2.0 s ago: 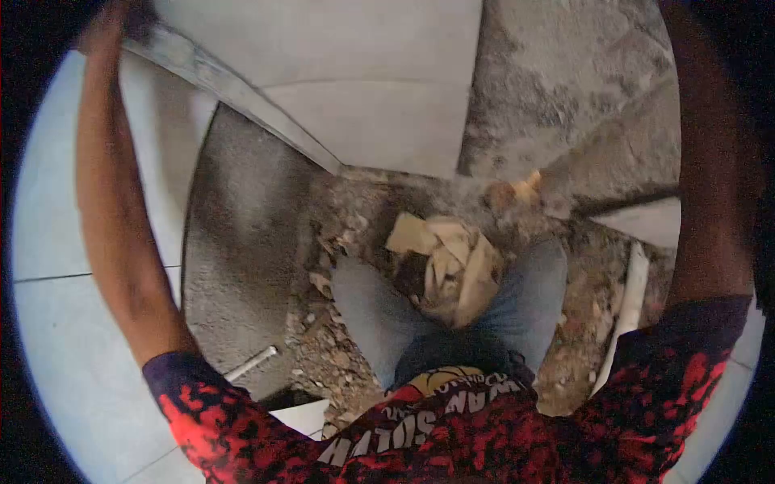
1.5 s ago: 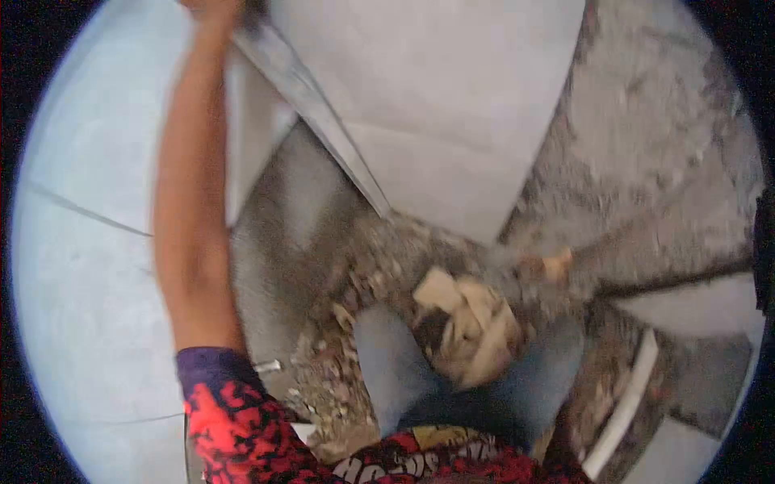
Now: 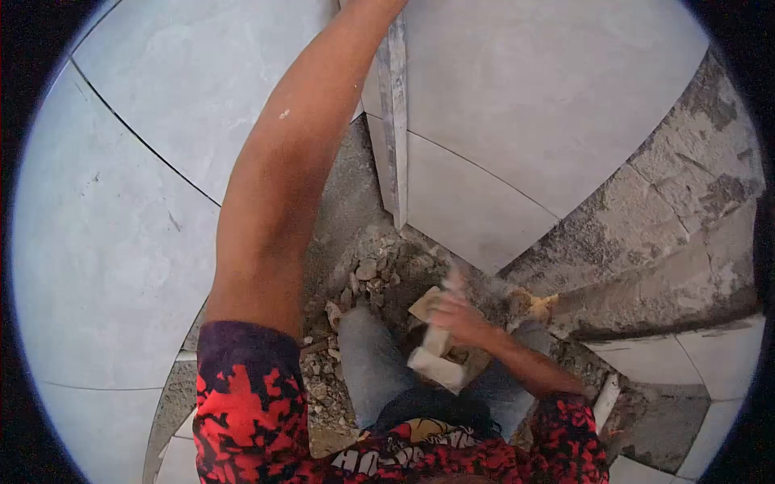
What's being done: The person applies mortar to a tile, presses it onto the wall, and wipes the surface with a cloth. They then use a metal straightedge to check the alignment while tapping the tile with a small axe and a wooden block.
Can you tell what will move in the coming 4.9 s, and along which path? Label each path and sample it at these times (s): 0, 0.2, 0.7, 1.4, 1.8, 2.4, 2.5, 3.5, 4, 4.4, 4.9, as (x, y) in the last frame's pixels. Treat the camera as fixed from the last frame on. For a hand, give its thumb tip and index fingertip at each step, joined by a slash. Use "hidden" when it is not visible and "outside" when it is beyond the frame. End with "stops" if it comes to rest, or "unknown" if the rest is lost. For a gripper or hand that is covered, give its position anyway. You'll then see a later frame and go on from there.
long metal straightedge: hidden hidden hidden (400, 78) (403, 73) (399, 71) (399, 68) outside hidden outside outside
small axe with wooden handle: hidden hidden hidden (387, 285) (383, 283) (378, 276) (381, 270) (397, 310) (397, 319) (396, 325) (396, 333)

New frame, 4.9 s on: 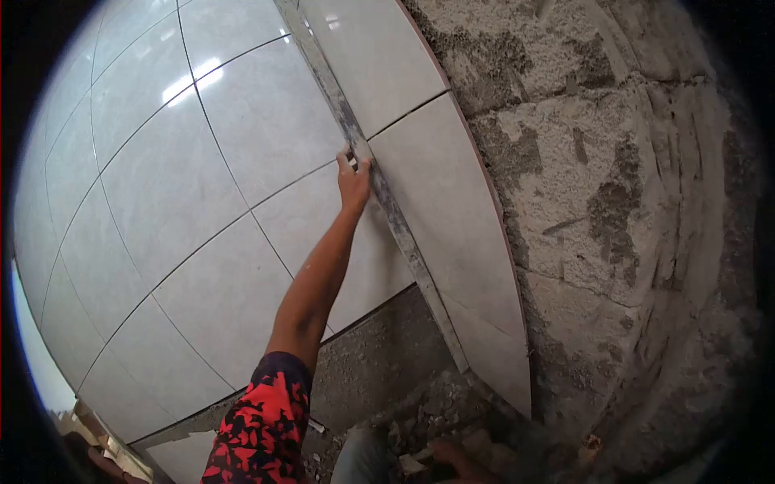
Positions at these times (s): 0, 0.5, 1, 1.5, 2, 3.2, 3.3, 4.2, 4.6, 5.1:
long metal straightedge: (357, 143) (354, 133) (357, 139) (377, 171) (388, 189) (405, 230) (404, 228) (395, 217) (398, 217) (393, 205)
small axe with wooden handle: (426, 454) (435, 455) (440, 455) (448, 451) (448, 454) (451, 454) (453, 453) (454, 454) stops
left hand: (365, 159)/(344, 144) (365, 147)/(338, 124) (366, 150)/(338, 123) (369, 148)/(341, 123) (370, 137)/(338, 120) (378, 140)/(343, 124) (378, 138)/(343, 123) (368, 138)/(340, 123) stops
right hand: (434, 453)/(434, 451) (441, 457)/(442, 453) (448, 456)/(445, 453) (453, 454)/(452, 450) (455, 454)/(453, 451) (452, 455)/(449, 447) (453, 455)/(450, 448) (455, 455)/(455, 455) (457, 451)/(462, 455) (463, 454)/(460, 450)

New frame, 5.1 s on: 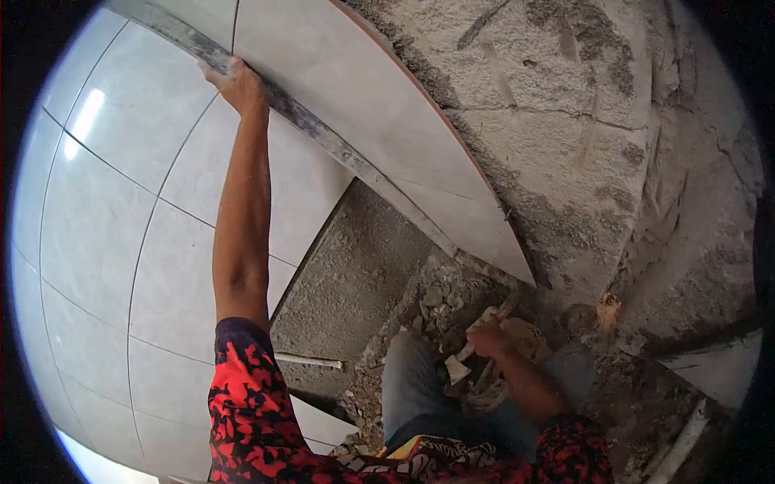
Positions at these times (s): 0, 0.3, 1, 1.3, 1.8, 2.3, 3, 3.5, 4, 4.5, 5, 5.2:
long metal straightedge: (288, 109) (296, 118) (298, 108) (355, 143) (356, 127) (397, 141) (426, 166) (429, 166) (429, 167) (429, 172) (415, 182) (416, 188)
small axe with wooden handle: (475, 342) (478, 344) (477, 342) (473, 343) (478, 347) (483, 347) (480, 348) (462, 331) (453, 316) (453, 309) (431, 311) (424, 311)
left hand: (236, 58)/(199, 65) (244, 63)/(206, 72) (308, 107)/(281, 109) (325, 86)/(284, 84) (263, 25)/(240, 25) (348, 69)/(297, 67) (389, 89)/(318, 89) (391, 86)/(322, 85) (389, 87)/(324, 85) (386, 89)/(321, 91) (389, 90)/(319, 86) (374, 89)/(323, 87)
right hand: (478, 343)/(474, 339) (481, 346)/(478, 344) (480, 345)/(476, 338) (481, 346)/(475, 341) (482, 342)/(476, 334) (478, 338)/(480, 337) (481, 352)/(478, 340) (467, 337)/(458, 318) (458, 316)/(449, 305) (452, 316)/(446, 309) (436, 310)/(431, 305) (421, 298)/(416, 296)

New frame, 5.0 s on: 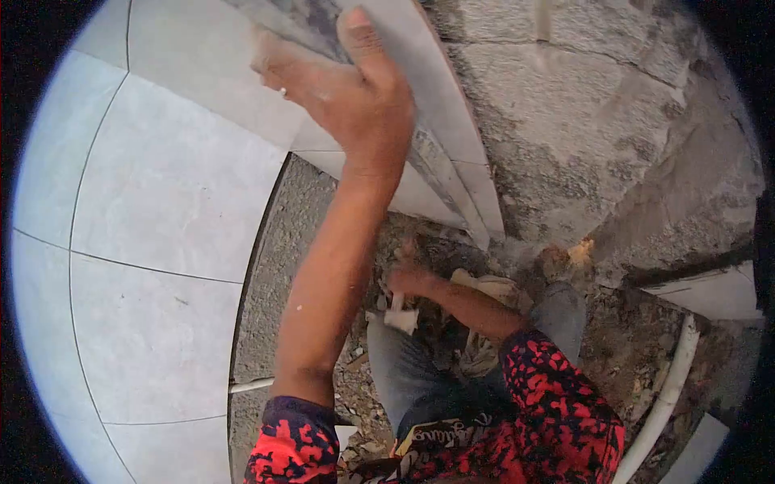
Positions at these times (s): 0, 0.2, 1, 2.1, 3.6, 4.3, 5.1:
long metal straightedge: (418, 143) (418, 151) (312, 17) hidden (232, 186) (242, 174) (251, 183)
small axe with wooden handle: (400, 290) (391, 291) (419, 330) (511, 399) (601, 260) (584, 270) (580, 269)
left hand: (379, 10)/(256, 20) (350, 12)/(259, 24) (363, 22)/(257, 29) unknown
right hand: (405, 288)/(398, 284) (384, 278)/(377, 277) (405, 316)/(395, 303) (452, 340)/(473, 298) (611, 257)/(605, 241) (591, 261)/(586, 251) (576, 257)/(577, 251)

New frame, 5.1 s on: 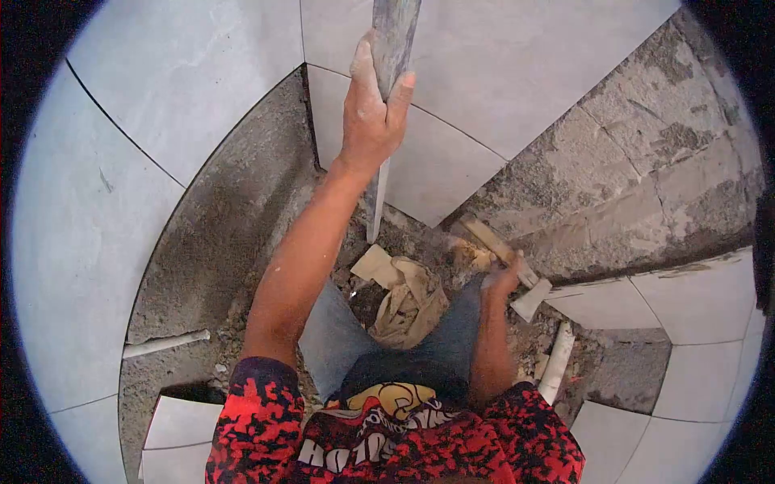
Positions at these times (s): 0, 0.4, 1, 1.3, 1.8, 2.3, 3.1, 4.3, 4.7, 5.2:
long metal straightedge: (392, 60) (397, 52) (394, 45) (389, 45) (407, 45) (472, 59) (438, 60) (744, 212) (710, 365) (656, 394)
small axe with wooden handle: (511, 260) (526, 271) (531, 265) (503, 254) (500, 259) (534, 286) (560, 314) hidden (541, 371) (541, 371)
left hand: (416, 78)/(365, 36) (424, 79)/(381, 37) (417, 81)/(371, 43) (416, 79)/(368, 40) (432, 81)/(384, 39) (468, 116)/(437, 62) (432, 115)/(396, 64) unknown
right hand: (513, 249)/(507, 247) (539, 264)/(532, 262) (541, 264)/(529, 264) (515, 255)/(506, 249) (517, 259)/(505, 254) (506, 272)/(516, 268) (534, 308)/(542, 302) (512, 250)/(560, 226) (686, 335)/(700, 340) (608, 378)/(614, 386)

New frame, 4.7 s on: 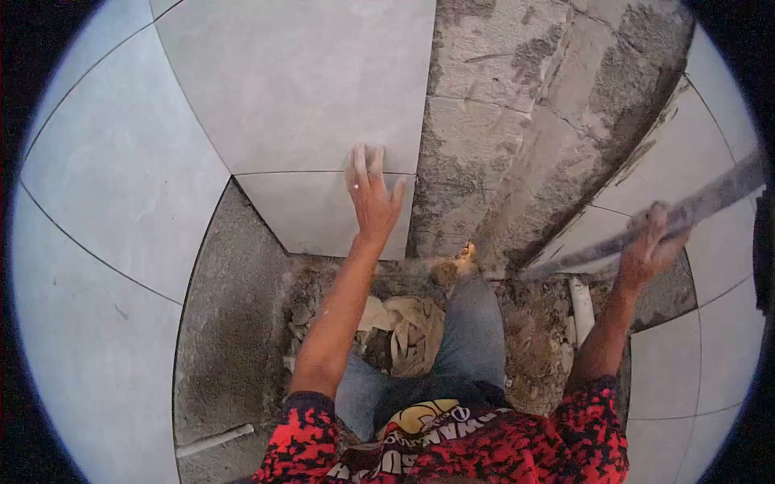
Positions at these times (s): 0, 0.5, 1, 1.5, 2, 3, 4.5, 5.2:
long metal straightedge: (666, 224) (658, 290) (706, 263) (667, 294) (649, 289) stops
small axe with wooden handle: (570, 333) (570, 333) (570, 333) (570, 333) (570, 333) (530, 282) (458, 218) (475, 191)
left hand: (403, 175)/(380, 146) (418, 178)/(389, 149) (418, 175)/(394, 148) (420, 176)/(397, 148) (421, 178)/(398, 147) (421, 185)/(384, 166) unknown
right hand: (655, 216)/(677, 210) (620, 304)/(634, 307) (611, 315)/(632, 322) (625, 317)/(649, 328) (487, 395)/(498, 386) (528, 284)/(537, 272) (458, 220)/(460, 202) (458, 194)/(447, 180)

